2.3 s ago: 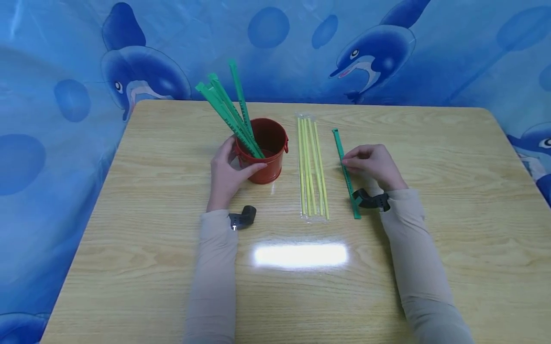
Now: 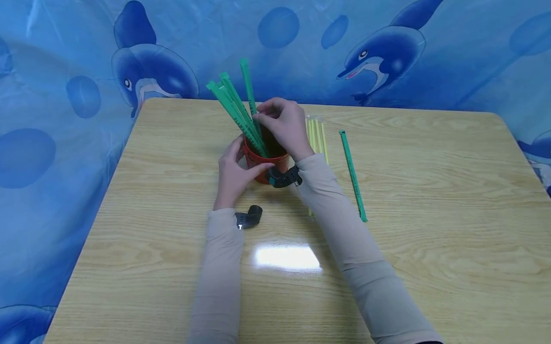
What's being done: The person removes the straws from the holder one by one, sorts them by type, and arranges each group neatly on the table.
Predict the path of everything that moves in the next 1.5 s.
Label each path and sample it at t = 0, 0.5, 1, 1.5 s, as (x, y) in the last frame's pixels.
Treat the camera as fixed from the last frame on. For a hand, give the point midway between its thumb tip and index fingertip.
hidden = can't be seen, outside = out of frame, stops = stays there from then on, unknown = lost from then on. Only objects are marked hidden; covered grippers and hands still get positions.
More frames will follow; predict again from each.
green wrapped straw: (253, 108) (252, 109) (264, 105) (285, 95)
right hand: (259, 112) (258, 116) (269, 110) (290, 102)

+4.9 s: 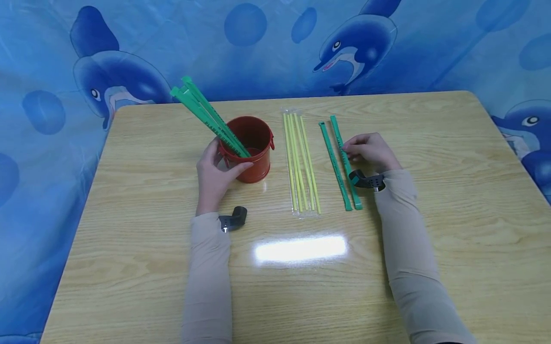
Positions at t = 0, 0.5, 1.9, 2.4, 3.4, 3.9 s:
right hand: (349, 147) (346, 149) (344, 151) (347, 150) (339, 141) (331, 141)

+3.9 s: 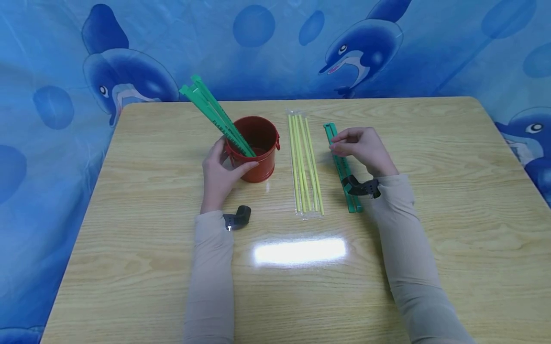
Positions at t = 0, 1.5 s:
right hand: (336, 143) (268, 123)

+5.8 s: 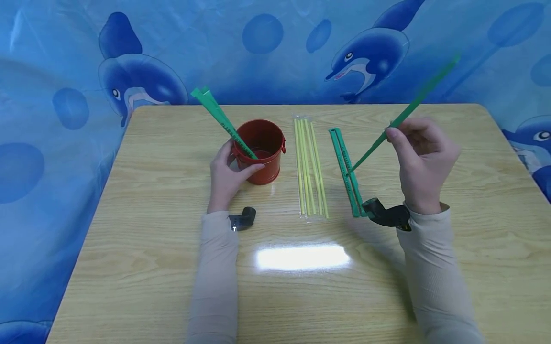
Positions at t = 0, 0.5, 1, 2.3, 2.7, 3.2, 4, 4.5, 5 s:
green wrapped straw: (396, 123) (416, 145) (392, 159) (361, 170) (364, 173) (357, 176) stops
right hand: (397, 128) (418, 146) (396, 155) (367, 160) (372, 177) (367, 183) (367, 175) (359, 170) (323, 157)

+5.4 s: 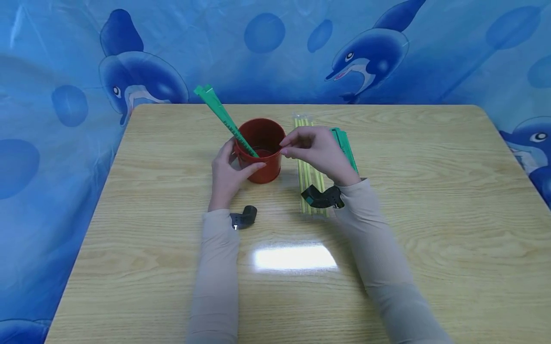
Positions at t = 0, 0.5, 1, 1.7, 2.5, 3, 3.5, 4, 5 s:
green wrapped straw: (228, 123) (228, 123) (228, 123) (226, 134) (230, 125) (232, 120) (239, 119) (252, 107) (342, 102)
right hand: (286, 149) (250, 134) (240, 134) (238, 142) (240, 134) (243, 130) (247, 127) (258, 117) (334, 119)

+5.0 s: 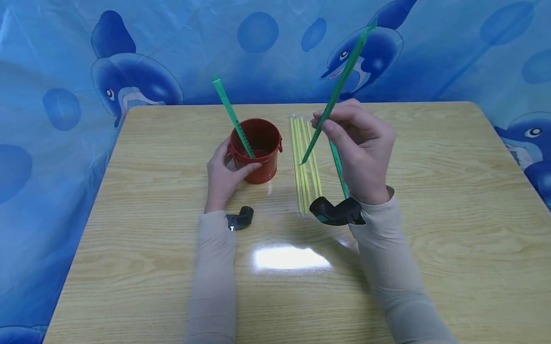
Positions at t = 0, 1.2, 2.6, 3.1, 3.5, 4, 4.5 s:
green wrapped straw: (332, 101) (400, 155) (361, 172) stops
right hand: (325, 118) (401, 155) (364, 161) stops

